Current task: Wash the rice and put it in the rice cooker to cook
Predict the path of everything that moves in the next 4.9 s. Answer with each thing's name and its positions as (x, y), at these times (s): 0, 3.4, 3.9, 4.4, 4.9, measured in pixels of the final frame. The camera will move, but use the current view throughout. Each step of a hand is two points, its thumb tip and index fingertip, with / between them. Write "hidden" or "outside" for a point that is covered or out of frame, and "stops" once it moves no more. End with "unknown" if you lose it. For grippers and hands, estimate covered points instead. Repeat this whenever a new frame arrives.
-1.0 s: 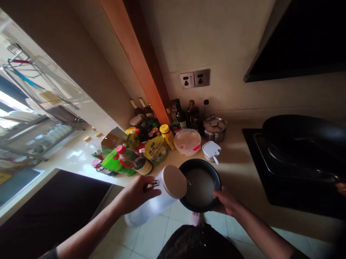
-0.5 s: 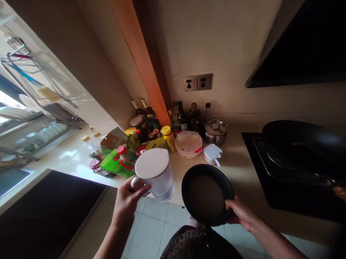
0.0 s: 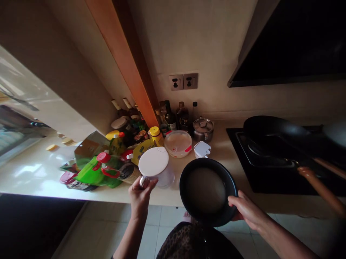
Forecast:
black inner pot with rice: (208, 192) hidden hidden outside outside

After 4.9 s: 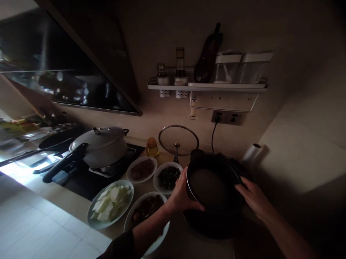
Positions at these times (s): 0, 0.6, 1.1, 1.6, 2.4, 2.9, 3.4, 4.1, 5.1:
black inner pot with rice: (214, 186) (210, 192) (208, 193) (207, 192) (206, 196) (206, 196) (206, 196) hidden hidden
black rice cooker lid: (241, 170) (241, 170) (241, 170) (241, 170) hidden hidden (219, 185) (210, 195) (209, 193)
left hand: (206, 214)/(192, 165) (203, 214)/(189, 174) (198, 218)/(185, 174) (195, 210)/(190, 180) (178, 213)/(174, 196) (176, 222)/(178, 216) (175, 229)/(178, 222) (169, 234)/(173, 228) (182, 226)/(178, 201)
right hand: (236, 184)/(230, 180) (231, 189)/(231, 191) (230, 187)/(230, 190) (228, 184)/(230, 188) unknown

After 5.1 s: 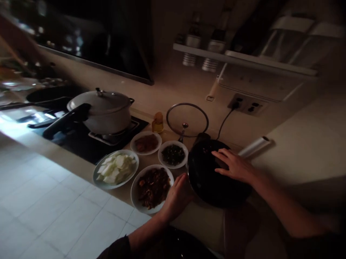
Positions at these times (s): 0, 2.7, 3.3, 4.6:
left hand: (190, 196)/(189, 175) (192, 193)/(191, 177) (191, 208)/(189, 179) (192, 198)/(188, 177)
right hand: (217, 167)/(213, 152) (241, 120)/(240, 115) (253, 216)/(254, 203) outside

